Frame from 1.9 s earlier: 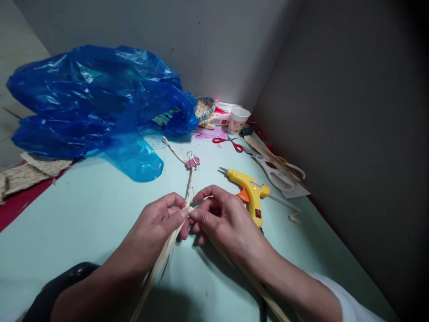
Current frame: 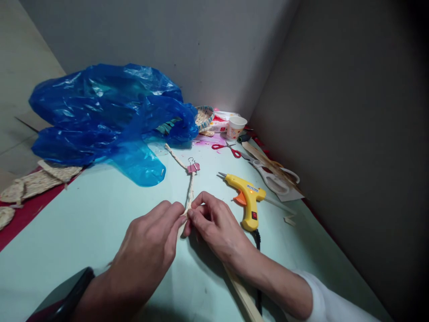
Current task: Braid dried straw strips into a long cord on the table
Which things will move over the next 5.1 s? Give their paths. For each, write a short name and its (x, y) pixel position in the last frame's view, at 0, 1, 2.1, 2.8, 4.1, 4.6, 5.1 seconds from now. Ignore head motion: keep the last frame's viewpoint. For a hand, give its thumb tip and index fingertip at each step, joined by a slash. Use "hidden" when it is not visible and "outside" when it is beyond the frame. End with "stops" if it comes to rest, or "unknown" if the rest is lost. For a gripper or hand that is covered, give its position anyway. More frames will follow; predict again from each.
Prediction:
left hand: (182, 218)/(184, 229) (200, 211)/(198, 225) (198, 208)/(193, 218) (199, 211)/(198, 218) (191, 213)/(191, 227) (199, 220)/(196, 204) (200, 223)/(198, 221)
right hand: (189, 210)/(191, 217) (194, 206)/(197, 210) (204, 224)/(205, 231) (204, 233)/(196, 227) (197, 217)/(208, 238) (195, 216)/(189, 236) (194, 221)/(183, 237)

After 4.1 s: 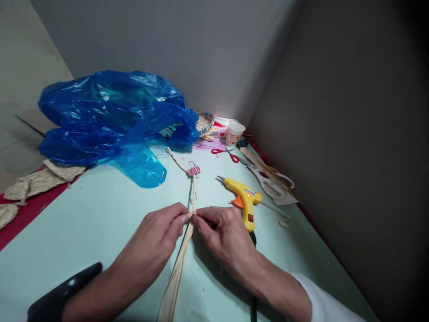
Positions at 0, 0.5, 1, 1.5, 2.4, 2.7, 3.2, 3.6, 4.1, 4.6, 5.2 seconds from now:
left hand: (191, 214)/(191, 227) (198, 220)/(196, 206) (199, 224)/(197, 222) (195, 226)/(198, 215) (199, 213)/(196, 213) (201, 212)/(194, 212) (198, 218)/(191, 228) (199, 217)/(194, 228) (194, 217)/(192, 217) (191, 221)/(191, 215) (185, 227)/(184, 244)
right hand: (197, 218)/(206, 238) (195, 217)/(189, 236) (194, 221)/(183, 236) (192, 219)/(185, 235) (198, 221)/(186, 234) (200, 223)/(192, 237) (205, 230)/(204, 241) (198, 244)/(190, 250) (195, 224)/(195, 213) (194, 224)/(195, 242) (198, 222)/(210, 241)

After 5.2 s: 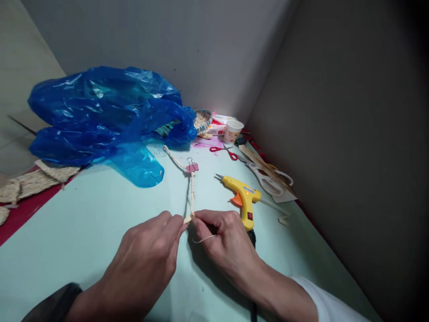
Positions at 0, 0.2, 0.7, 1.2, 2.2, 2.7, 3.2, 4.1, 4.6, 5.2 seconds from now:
left hand: (183, 227)/(182, 244) (188, 232)/(189, 253) (186, 262)/(204, 247) (189, 226)/(186, 232) (199, 226)/(192, 239) (201, 226)/(198, 238) (196, 225)/(193, 244) (195, 226)/(197, 233) (192, 224)/(190, 212) (187, 230)/(193, 214)
right hand: (196, 221)/(208, 240) (197, 221)/(206, 240) (190, 219)/(178, 238) (195, 217)/(195, 240) (206, 240)/(205, 242) (192, 262)/(184, 253) (193, 214)/(194, 224) (193, 231)/(187, 231) (197, 229)/(198, 242) (191, 225)/(192, 240)

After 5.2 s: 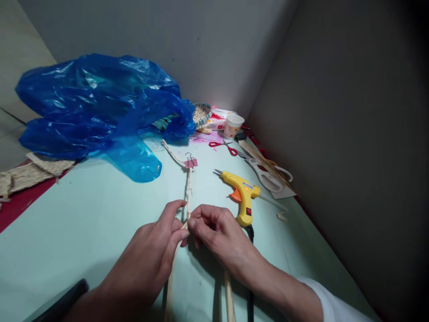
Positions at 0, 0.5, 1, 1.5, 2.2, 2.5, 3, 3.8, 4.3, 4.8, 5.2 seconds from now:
braided straw cord: (188, 209) (188, 213) (188, 214) (191, 215) (190, 215) (189, 215) (189, 216) (188, 216) (184, 215) (187, 216) (189, 218)
left hand: (185, 225)/(191, 210) (185, 234)/(179, 258) (182, 266)/(198, 251) (200, 225)/(199, 229) (189, 237)/(196, 240) (175, 234)/(189, 226) (192, 221)/(188, 232) (187, 222)/(182, 241) (188, 222)/(186, 233) (185, 225)/(187, 236) (185, 224)/(181, 238)
right hand: (190, 220)/(190, 235) (190, 221)/(186, 234) (188, 221)/(181, 235) (190, 216)/(186, 236) (195, 222)/(197, 235) (186, 245)/(192, 247) (207, 244)/(205, 241) (189, 266)/(183, 247) (191, 238)/(191, 236) (186, 223)/(186, 242) (187, 224)/(188, 247)

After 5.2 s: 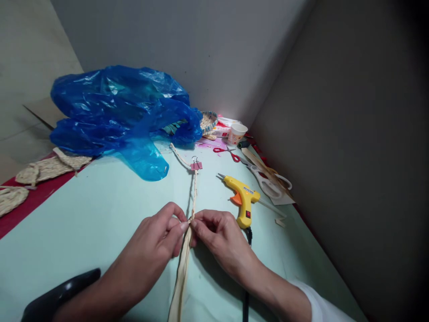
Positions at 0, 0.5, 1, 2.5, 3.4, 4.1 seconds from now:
left hand: (189, 219)/(185, 232) (183, 255)/(196, 252) (198, 217)/(200, 219) (196, 222)/(184, 239) (191, 227)/(181, 249) (186, 254)/(190, 262)
right hand: (191, 220)/(190, 241) (192, 221)/(179, 229) (194, 226)/(183, 238) (183, 264)/(179, 266) (195, 222)/(201, 247) (188, 224)/(179, 226)

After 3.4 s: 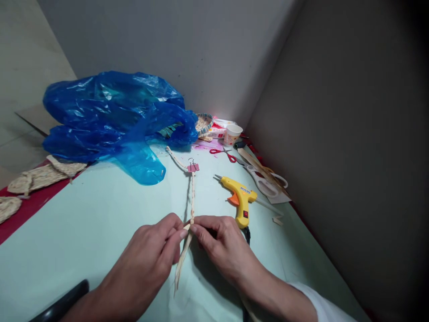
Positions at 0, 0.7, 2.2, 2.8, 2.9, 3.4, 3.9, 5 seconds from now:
braided straw cord: (192, 221) (190, 221) (191, 227) (188, 221) (189, 219) (187, 212) (182, 202) (190, 173)
pink binder clip: (193, 167) (193, 167) (193, 167) (193, 167) (193, 167) (195, 167) (195, 158) (209, 164)
left hand: (189, 230)/(179, 252) (185, 258)/(190, 266) (198, 234)/(191, 243) (195, 228)/(180, 240) (194, 229)/(179, 241) (191, 217)/(177, 233) (183, 212)/(171, 221) (196, 175)/(187, 183)
right hand: (193, 225)/(200, 250) (185, 227)/(177, 229) (195, 234)/(192, 222) (195, 229)/(193, 219) (204, 169)/(204, 175) (191, 162)/(197, 163) (196, 155)/(197, 156) (210, 162)/(209, 161)

